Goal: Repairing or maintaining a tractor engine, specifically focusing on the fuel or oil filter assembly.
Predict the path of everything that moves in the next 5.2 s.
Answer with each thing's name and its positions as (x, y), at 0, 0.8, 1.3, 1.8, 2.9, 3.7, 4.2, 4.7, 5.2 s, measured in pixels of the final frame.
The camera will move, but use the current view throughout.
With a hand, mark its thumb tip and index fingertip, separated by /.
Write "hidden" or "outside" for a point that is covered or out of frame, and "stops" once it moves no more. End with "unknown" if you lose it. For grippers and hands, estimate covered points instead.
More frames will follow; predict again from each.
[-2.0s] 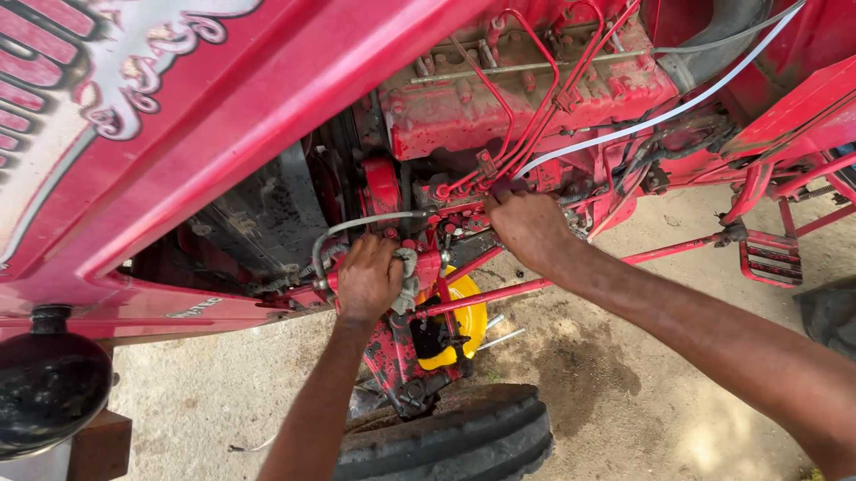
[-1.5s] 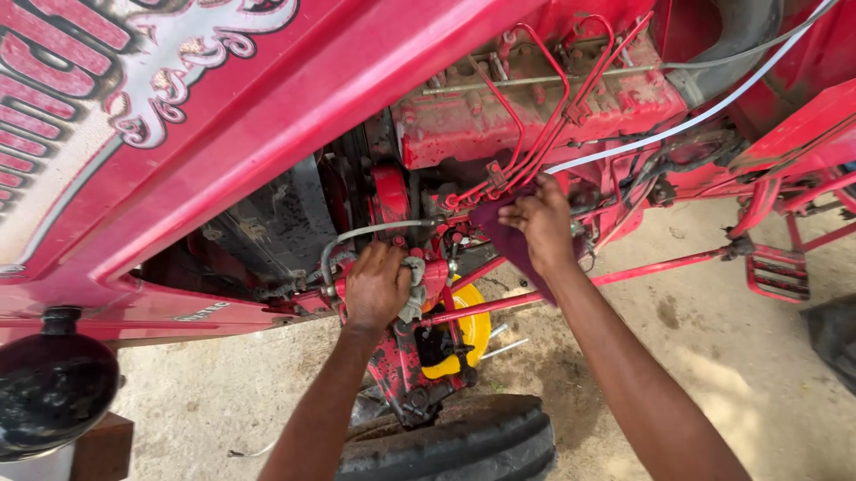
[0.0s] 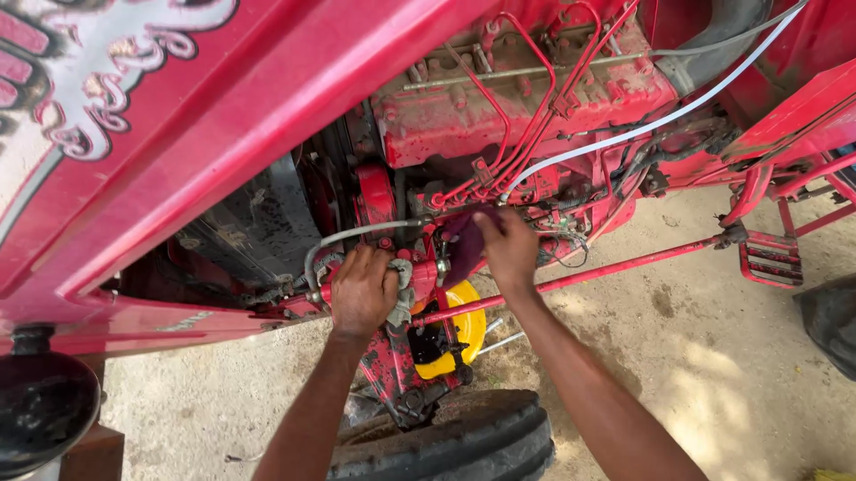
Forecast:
dark purple cloth: (467, 243) (499, 259) (490, 238) (493, 230) (462, 232) (490, 234) (494, 243) (493, 269) (459, 240)
right hand: (480, 216)/(486, 217) (517, 208)/(521, 196) (506, 198)/(502, 205) (511, 210)/(507, 204) (475, 206)/(475, 200) (517, 214)/(517, 200) (512, 201)/(510, 196) (511, 234)/(504, 214) (474, 241)/(460, 222)

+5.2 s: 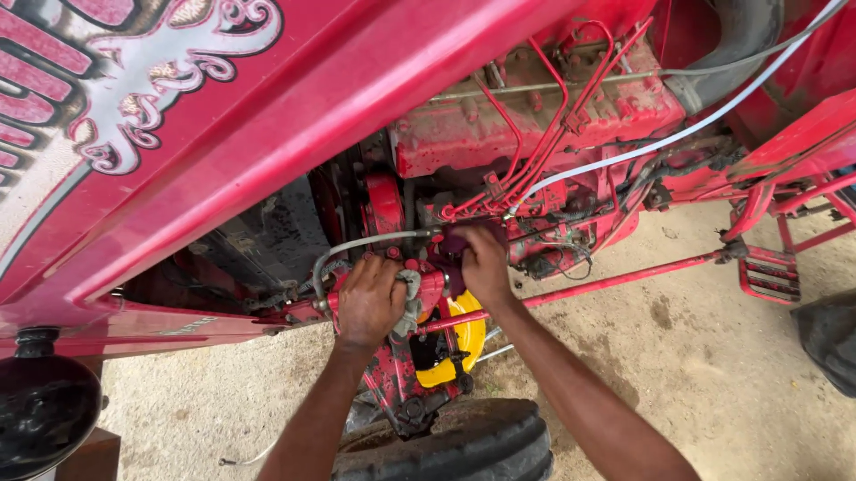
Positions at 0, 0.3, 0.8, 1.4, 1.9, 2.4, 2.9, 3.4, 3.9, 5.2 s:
dark purple cloth: (459, 247) (462, 249) (457, 246) (457, 258) (496, 329) (488, 233) (502, 237) (470, 261) hidden hidden
grey-green rag: (408, 299) (409, 296) (406, 298) (405, 298) (406, 299) (414, 296) (453, 274) (455, 272) (459, 277) (463, 278)
left hand: (391, 279)/(394, 270) (391, 277)/(392, 265) (389, 279)/(391, 266) (388, 279)/(389, 270) (388, 281)/(393, 274) (397, 276)/(403, 269) (437, 264)/(442, 252) (439, 263)/(443, 251) (443, 268)/(447, 255) (446, 271)/(450, 259)
right hand: (474, 249)/(460, 229) (488, 246)/(466, 228) (453, 258)/(452, 241) (474, 264)/(490, 258) (512, 326)/(523, 330) (489, 256)/(477, 239) (465, 273)/(458, 259) (466, 290)/(461, 276) (463, 285)/(458, 262) (441, 269)/(446, 253)

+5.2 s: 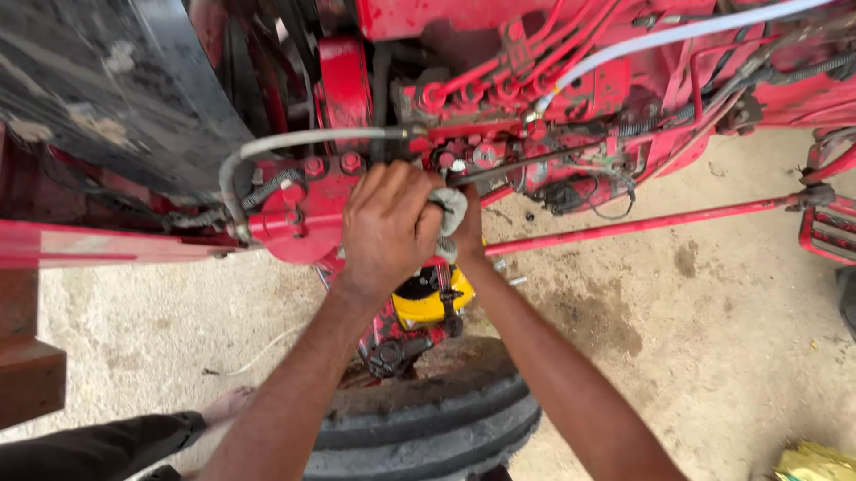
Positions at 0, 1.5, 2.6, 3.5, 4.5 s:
dark purple cloth: hidden (458, 171) hidden (404, 148) hidden
grey-green rag: (449, 216) (413, 253) (400, 208) stops
left hand: (426, 204)/(432, 185) (383, 241)/(398, 218) (374, 186)/(385, 166) (374, 188)/(384, 167) (382, 191)/(381, 167)
right hand: (430, 199)/(440, 178) (480, 179)/(486, 150) (429, 168)/(410, 153) (430, 134)/(414, 137) (361, 139)/(379, 153)

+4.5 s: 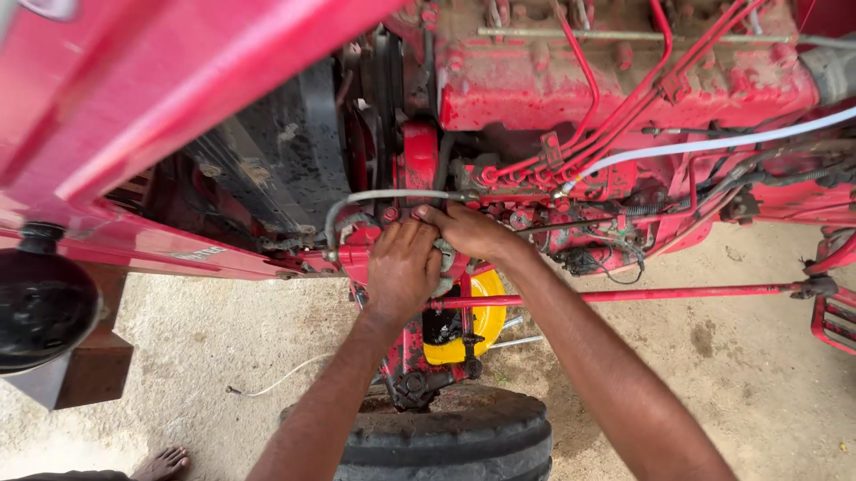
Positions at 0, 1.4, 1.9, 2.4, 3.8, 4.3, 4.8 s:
grey-green rag: (443, 263) (420, 277) (418, 273) (420, 272) (419, 275) stops
left hand: (430, 249)/(431, 232) (410, 249)/(413, 241) stops
right hand: (417, 210)/(425, 218) (418, 229)/(441, 226) (414, 217)/(446, 223) (417, 223)/(439, 227) (413, 222)/(441, 222) (413, 222)/(439, 227) (420, 227)/(455, 235)

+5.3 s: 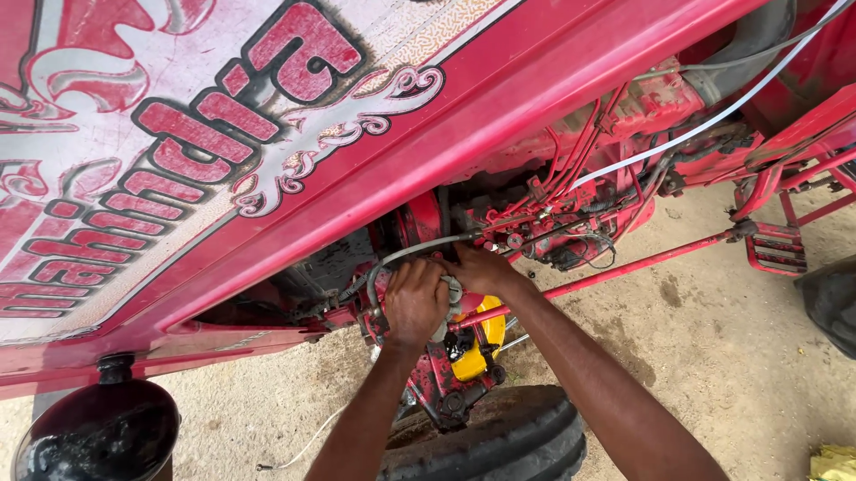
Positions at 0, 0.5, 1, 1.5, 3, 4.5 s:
grey-green rag: (451, 301) (451, 300) (453, 299) (450, 301) (488, 362) (490, 358)
left hand: (438, 281)/(439, 276) (438, 280)/(439, 274) (438, 280)/(440, 274) (436, 282)/(437, 279) (478, 357)/(480, 343) (479, 352)/(483, 340)
right hand: (433, 261)/(453, 252) (440, 259)/(461, 254) (440, 264)/(456, 267) (441, 267)/(455, 253) (448, 281)/(446, 267) (463, 271)/(465, 250)

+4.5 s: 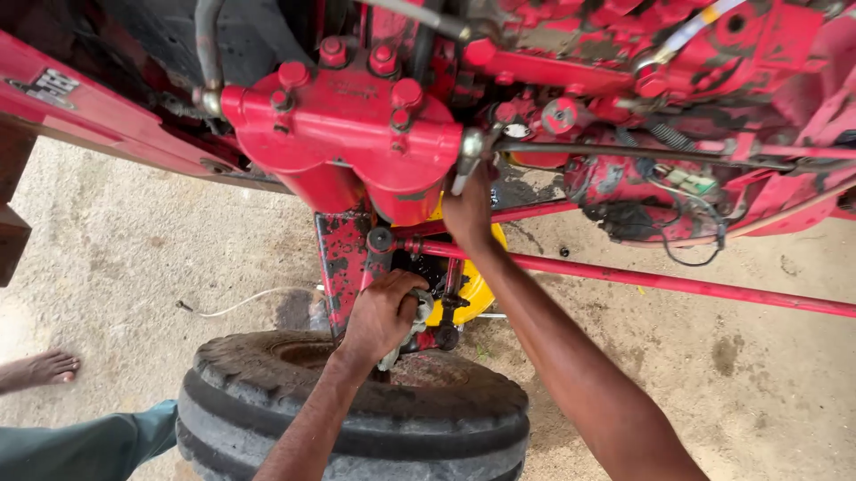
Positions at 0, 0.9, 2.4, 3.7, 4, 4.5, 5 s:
dark purple cloth: hidden (468, 203) (474, 152) (446, 98) (638, 242) (498, 254) (630, 218)
grey-green rag: (417, 314) (428, 322) (397, 141) (387, 152) (390, 151) (389, 136) (396, 139)
left hand: (405, 297)/(421, 284) (414, 307)/(426, 295) (372, 108)/(392, 92) (374, 123)/(384, 96) (370, 124)/(384, 98) (373, 108)/(387, 75) (378, 98)/(395, 72)
right hand: (445, 178)/(461, 145) (463, 213)/(456, 194) (470, 109)/(448, 100) (506, 117)/(481, 104) (786, 259)/(740, 183) (539, 221)/(523, 212) (768, 155)/(724, 154)

